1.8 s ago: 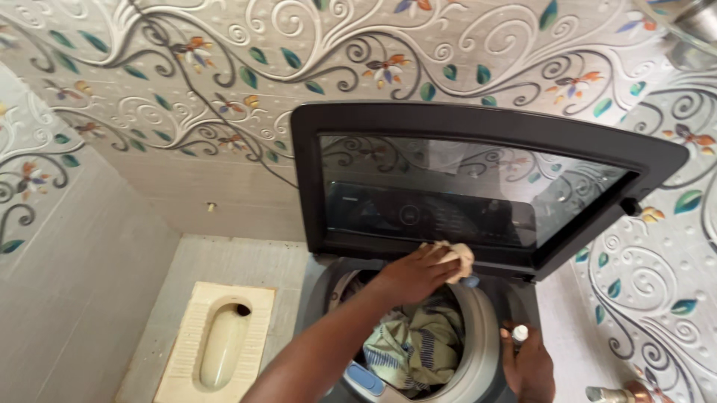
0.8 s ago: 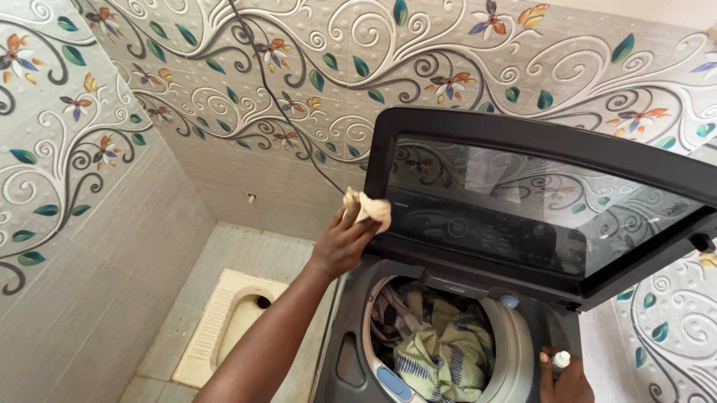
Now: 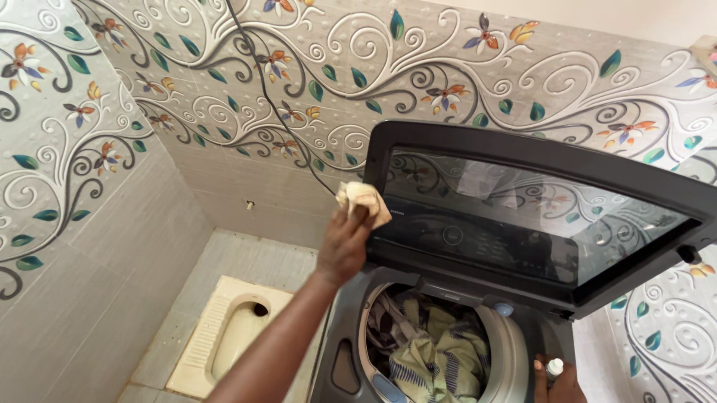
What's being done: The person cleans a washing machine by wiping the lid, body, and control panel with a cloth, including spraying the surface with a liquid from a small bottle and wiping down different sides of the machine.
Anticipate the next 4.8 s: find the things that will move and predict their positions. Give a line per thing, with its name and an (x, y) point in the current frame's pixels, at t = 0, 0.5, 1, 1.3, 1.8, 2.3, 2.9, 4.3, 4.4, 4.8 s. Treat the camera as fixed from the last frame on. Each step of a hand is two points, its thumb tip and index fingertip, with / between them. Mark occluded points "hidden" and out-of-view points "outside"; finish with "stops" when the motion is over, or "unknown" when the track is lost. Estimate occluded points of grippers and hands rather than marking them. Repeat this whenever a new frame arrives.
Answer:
beige cloth: (363, 201) (353, 267) (351, 274) (353, 271) (351, 271) (350, 271) (351, 271) (377, 208) (373, 213) (380, 170)
small white spray bottle: (553, 369) (550, 368) (498, 312) (412, 273) (399, 246) (412, 216) (402, 235) (474, 365) (480, 372) (480, 379)
left hand: (359, 228)/(372, 207) (356, 297)/(360, 272) (361, 304)/(358, 277) (361, 301)/(361, 277) (360, 301)/(360, 276) (358, 300)/(359, 276) (357, 302)/(358, 276) (365, 237)/(381, 216) (359, 238)/(379, 219) (359, 191)/(385, 176)
right hand: (536, 358)/(550, 356) (533, 352)/(545, 352) (517, 296)/(489, 306) (419, 248)/(404, 277) (405, 225)/(393, 253) (424, 194)/(406, 220) (408, 211)/(399, 246) (458, 367)/(476, 367) (464, 371)/(483, 371) (467, 382)/(485, 384)

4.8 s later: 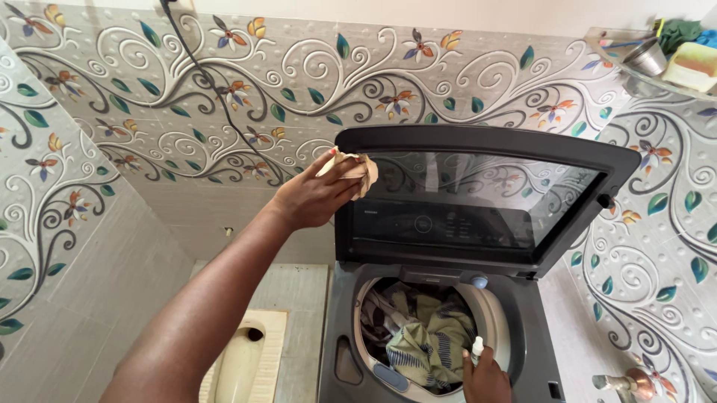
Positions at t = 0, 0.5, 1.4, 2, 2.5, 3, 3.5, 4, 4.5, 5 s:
beige cloth: (356, 172) (354, 227) (348, 210) (356, 186) (351, 251) (345, 166) (349, 198) (346, 267) stops
small white spray bottle: (477, 348) (480, 351) (487, 349) (491, 354) (490, 348) (485, 348) (486, 348) (486, 355) (439, 274) (416, 224)
left hand: (341, 194)/(362, 177) (346, 252)/(360, 234) (387, 205)/(342, 204) (377, 208)/(362, 186) (384, 255)/(356, 245) (398, 173)/(356, 159) (369, 226)/(358, 195) (355, 297)/(349, 263) (355, 298)/(348, 273) (358, 296)/(349, 273)
right hand: (466, 353)/(482, 352) (466, 349)/(483, 345) (467, 335)/(481, 328) (473, 336)/(487, 329) (473, 337)/(486, 329) (475, 338)/(488, 330) (467, 341)/(481, 333) (471, 343)/(486, 336) (453, 257)/(433, 276) (425, 204)/(410, 232)

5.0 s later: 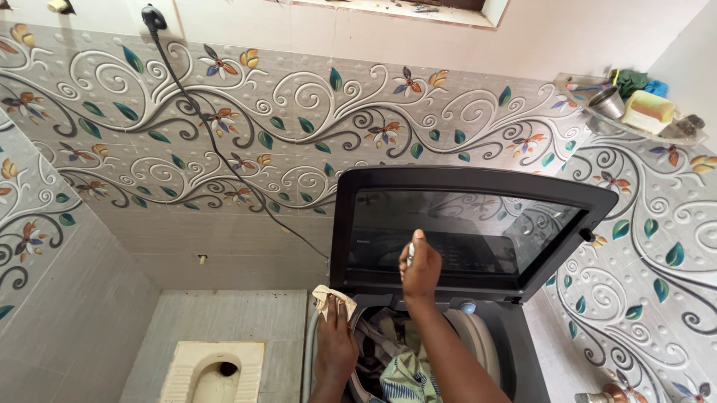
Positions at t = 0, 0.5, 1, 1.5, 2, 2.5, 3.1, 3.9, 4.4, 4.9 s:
beige cloth: (333, 300) (332, 303) (332, 301) (331, 301) (330, 299) (362, 258) (380, 227) (394, 224) (387, 206) (434, 199)
small white spray bottle: (411, 253) (440, 263) (397, 308) (392, 300) (431, 317) (509, 333) (502, 340) stops
left hand: (348, 326)/(339, 301) (348, 327)/(338, 304) (350, 325)/(339, 302) (349, 326)/(338, 303) (343, 328)/(336, 301) (370, 283)/(368, 261) (417, 227)/(380, 216) (411, 240)/(404, 220) (416, 204)/(388, 195) (458, 214)/(448, 193)
right hand: (420, 234)/(405, 261) (453, 243)/(433, 268) (399, 287)/(394, 317) (395, 281)/(386, 307) (432, 306)/(421, 319) (496, 334)/(504, 326) (491, 342)/(496, 330) (488, 340)/(496, 330) stops

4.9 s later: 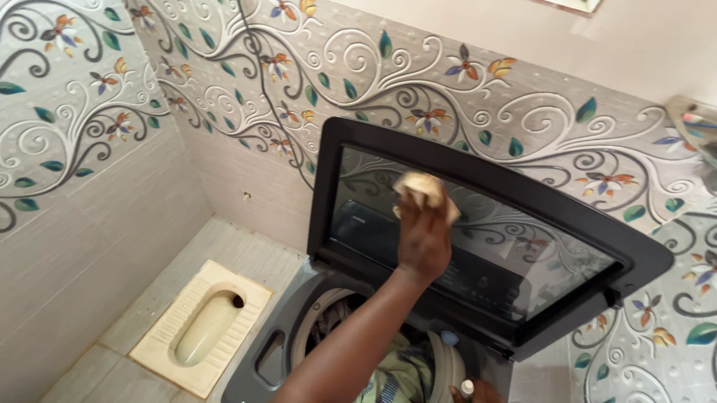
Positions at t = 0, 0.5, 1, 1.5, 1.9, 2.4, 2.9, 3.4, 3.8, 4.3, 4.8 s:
beige cloth: (422, 193) (377, 190) (381, 174) (402, 187) (347, 212) (406, 215) (390, 248) (356, 222) (417, 183) (392, 179) (359, 239)
left hand: (446, 219)/(440, 191) (391, 211)/(387, 182) (414, 188)/(393, 160) (393, 208)/(413, 188) (376, 228)/(352, 206) (468, 227)/(423, 208) (422, 285)/(404, 250) (402, 216)/(364, 211) (475, 203)/(433, 182) (391, 207)/(411, 186) (409, 238)/(366, 226)

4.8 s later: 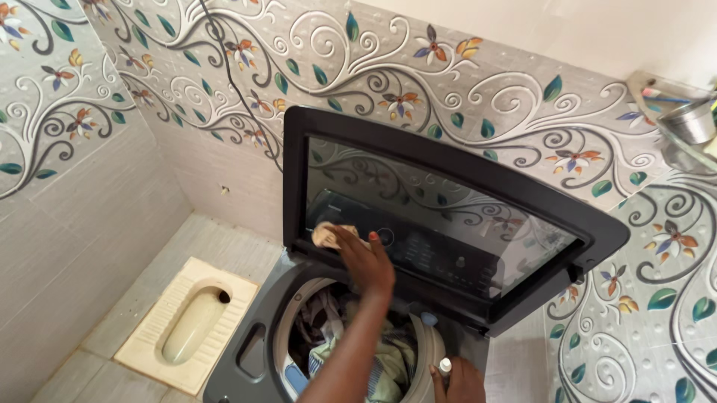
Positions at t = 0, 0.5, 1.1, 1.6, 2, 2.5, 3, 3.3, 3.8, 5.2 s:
beige cloth: (330, 235) (398, 188) (334, 169) (323, 248) (290, 266) (295, 272) (296, 274) (295, 273) (294, 272) (424, 190)
small white spray bottle: (445, 367) (448, 373) (449, 374) (440, 371) (454, 353) (423, 291) (430, 252) (415, 278) (398, 318) (446, 394)
left hand: (380, 231)/(337, 221) (456, 207)/(411, 182) (337, 197)/(355, 172) (315, 281)/(331, 253) (284, 296)/(298, 271) (283, 297)/(300, 278) (285, 297)/(302, 277) (283, 296)/(301, 277) (283, 295)/(300, 276) (416, 227)/(426, 204)
right hand: (433, 367)/(446, 360) (433, 370)/(451, 364) (435, 372)/(449, 365) (428, 370)/(442, 362) (446, 348)/(447, 341) (448, 281)/(416, 290) (452, 236)/(422, 253) (436, 265)/(407, 281) (412, 304)/(390, 322) (435, 388)/(449, 385)

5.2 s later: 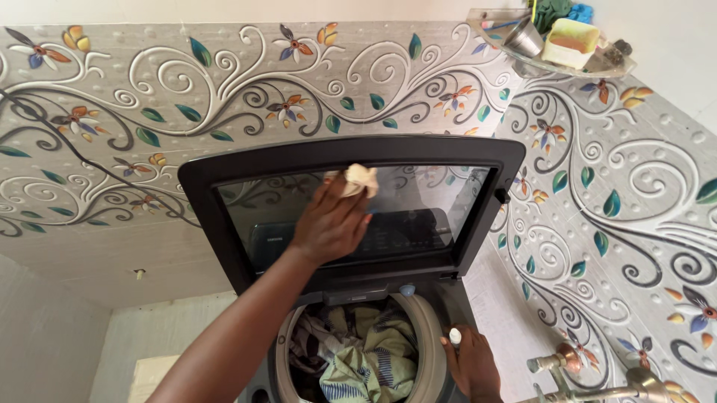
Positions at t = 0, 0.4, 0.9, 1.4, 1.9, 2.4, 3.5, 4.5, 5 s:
beige cloth: (357, 180) (422, 178) (382, 254) (367, 225) (322, 232) (398, 240) (263, 281) (251, 198) (361, 186)
left hand: (367, 217)/(365, 192) (415, 215)/(423, 190) (377, 302)/(383, 264) (347, 249)/(361, 233) (324, 264)/(325, 244) (378, 264)/(395, 246) (228, 291)/(251, 269) (291, 193)/(253, 183) (398, 194)/(369, 172)

